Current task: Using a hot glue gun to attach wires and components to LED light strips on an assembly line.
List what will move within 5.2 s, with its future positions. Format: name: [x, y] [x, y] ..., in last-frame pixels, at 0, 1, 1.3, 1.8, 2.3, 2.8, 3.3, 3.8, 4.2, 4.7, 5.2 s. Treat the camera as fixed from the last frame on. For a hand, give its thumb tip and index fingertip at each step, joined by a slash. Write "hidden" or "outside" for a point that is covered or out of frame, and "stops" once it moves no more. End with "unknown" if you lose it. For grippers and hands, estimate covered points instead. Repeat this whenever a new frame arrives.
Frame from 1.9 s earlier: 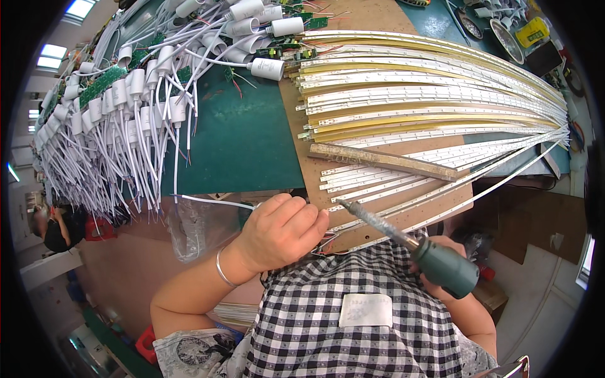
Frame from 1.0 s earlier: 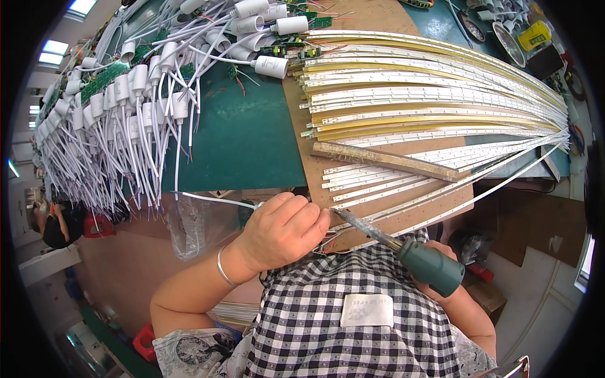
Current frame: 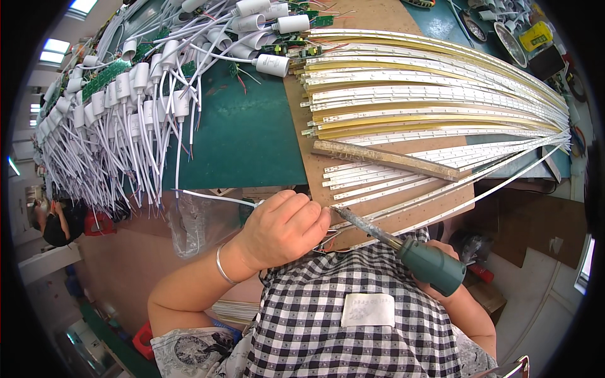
green soldering gun: [414, 253] [380, 196] [381, 195] [380, 193] [379, 193] [378, 192] [382, 187] [387, 184] [441, 231] [422, 252] [417, 248]
white end cap with cable and driver board: [258, 204] [256, 204] [256, 204] [254, 204] [250, 203] [247, 205] [244, 201] [244, 202] stops
left hand: [316, 222]/[323, 214] [313, 224]/[322, 214] [312, 223]/[322, 214] [312, 223]/[321, 214] [310, 222]/[324, 210] [317, 214]/[317, 210] [316, 209]/[315, 208] stops
right hand: [407, 273]/[409, 264] [374, 258]/[371, 184] [376, 260]/[371, 184] [375, 255]/[372, 178] [377, 247]/[373, 178] [376, 244]/[371, 178] [379, 240]/[392, 154] [384, 235]/[395, 150] [421, 269]/[420, 224] [415, 268]/[415, 248] [416, 264]/[417, 245]

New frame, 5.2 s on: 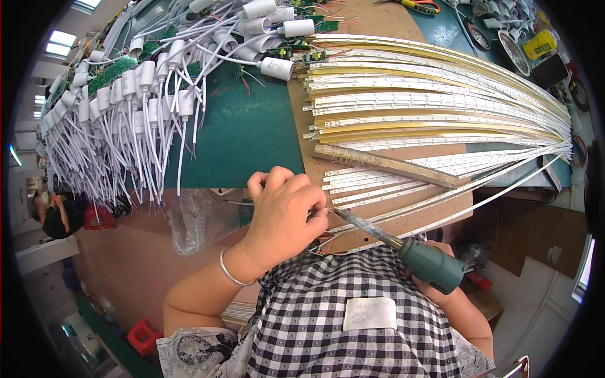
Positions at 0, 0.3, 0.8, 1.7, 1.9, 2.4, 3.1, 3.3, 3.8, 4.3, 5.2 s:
green soldering gun: [414, 254] [413, 253] [427, 255] [386, 190] [389, 190] [385, 190] [384, 191] [383, 191] [391, 191] [426, 254] [423, 249]
left hand: [317, 210]/[314, 212] [316, 211]/[314, 212] [317, 211]/[313, 212] [315, 217]/[315, 211] [313, 222]/[313, 213] [318, 216]/[314, 212] stops
right hand: [413, 269]/[414, 251] [408, 270]/[412, 250] [414, 279]/[421, 239] [387, 247]/[397, 156] [387, 245]/[396, 157] [383, 245]/[387, 159] [381, 245]/[387, 161] [382, 244]/[393, 158] [389, 242]/[397, 160] [413, 276]/[413, 257] [411, 272]/[412, 254]

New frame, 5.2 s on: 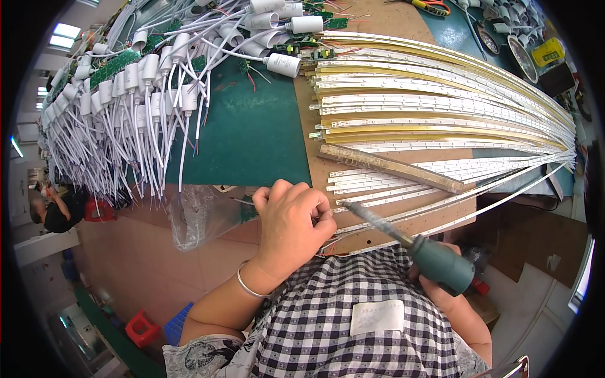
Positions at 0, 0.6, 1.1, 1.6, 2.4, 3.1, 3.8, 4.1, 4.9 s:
green soldering gun: [425, 253] [399, 193] [399, 195] [400, 194] [400, 195] [396, 195] [430, 261] [424, 258] [444, 256]
right hand: [412, 276]/[414, 257] [403, 254]/[404, 161] [393, 268]/[393, 174] [401, 255]/[395, 171] [397, 252]/[401, 167] [397, 251]/[404, 164] [413, 283]/[415, 266] [409, 281]/[411, 264] [427, 278]/[424, 260]

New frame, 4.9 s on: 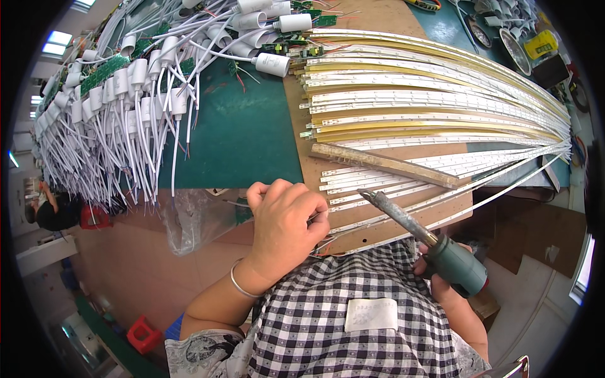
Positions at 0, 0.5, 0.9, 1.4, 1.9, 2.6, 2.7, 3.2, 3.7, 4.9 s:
green soldering gun: [441, 251] [436, 248] [437, 246] [439, 240] [454, 233] [460, 236] [459, 236] [450, 236] [432, 252] [429, 250]
white end cap with cable and driver board: [246, 206] [245, 205] [246, 206] [250, 208] [264, 211] [283, 216] [283, 216] hidden hidden hidden
white end cap with cable and driver board: [272, 64] [272, 64] [272, 64] [272, 64] [272, 64] [255, 62] [251, 60] [239, 171] [249, 186] [250, 187]
long white LED strip: [404, 190] [404, 190] [404, 190] [411, 200] [405, 203] stops
left hand: [317, 212]/[319, 215] [315, 212]/[319, 215] [316, 213]/[318, 214] [321, 225]/[324, 224] [326, 195]/[320, 185] [334, 52]/[326, 49] [331, 48]/[326, 46] [307, 201]/[310, 194] [315, 211]/[325, 205] [316, 212]/[325, 205]
right hand: [425, 274]/[421, 256] [423, 273]/[413, 252] [424, 272]/[414, 250] [425, 267]/[413, 243] [452, 263]/[425, 230] [453, 266]/[430, 232] [451, 267]/[429, 233] [443, 266]/[420, 234] [420, 276]/[414, 254] [413, 273]/[418, 244]

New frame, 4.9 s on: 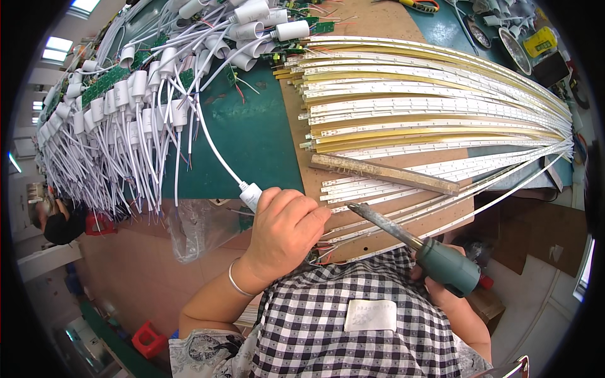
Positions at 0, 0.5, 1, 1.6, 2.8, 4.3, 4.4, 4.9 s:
right hand: [415, 279]/[420, 250] [422, 273]/[433, 250] [414, 279]/[418, 261] stops

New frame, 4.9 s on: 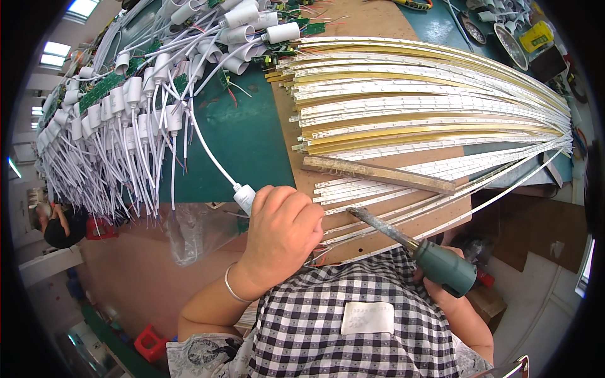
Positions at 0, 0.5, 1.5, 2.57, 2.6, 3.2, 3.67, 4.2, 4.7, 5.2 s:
green soldering gun: [428, 256] [428, 257] [428, 256] [426, 254] [426, 254] [425, 255] [425, 255] [418, 259] [412, 258] [426, 258]
white end cap with cable and driver board: [245, 198] [244, 199] [237, 201] [244, 214] [243, 214] [246, 211] [248, 212] [255, 213] stops
left hand: [311, 219]/[316, 217] [313, 220]/[316, 217] [298, 223]/[309, 215] [304, 222]/[312, 212] [304, 222]/[311, 212] [314, 222]/[319, 219] [311, 227]/[319, 218] stops
right hand: [415, 280]/[416, 260] [414, 278]/[418, 259] [414, 277]/[416, 260] [413, 276]/[415, 259] [413, 276]/[415, 259] [412, 277]/[415, 260] [419, 270]/[428, 247] [408, 278]/[411, 259] [407, 275]/[414, 251] [416, 273]/[412, 255]

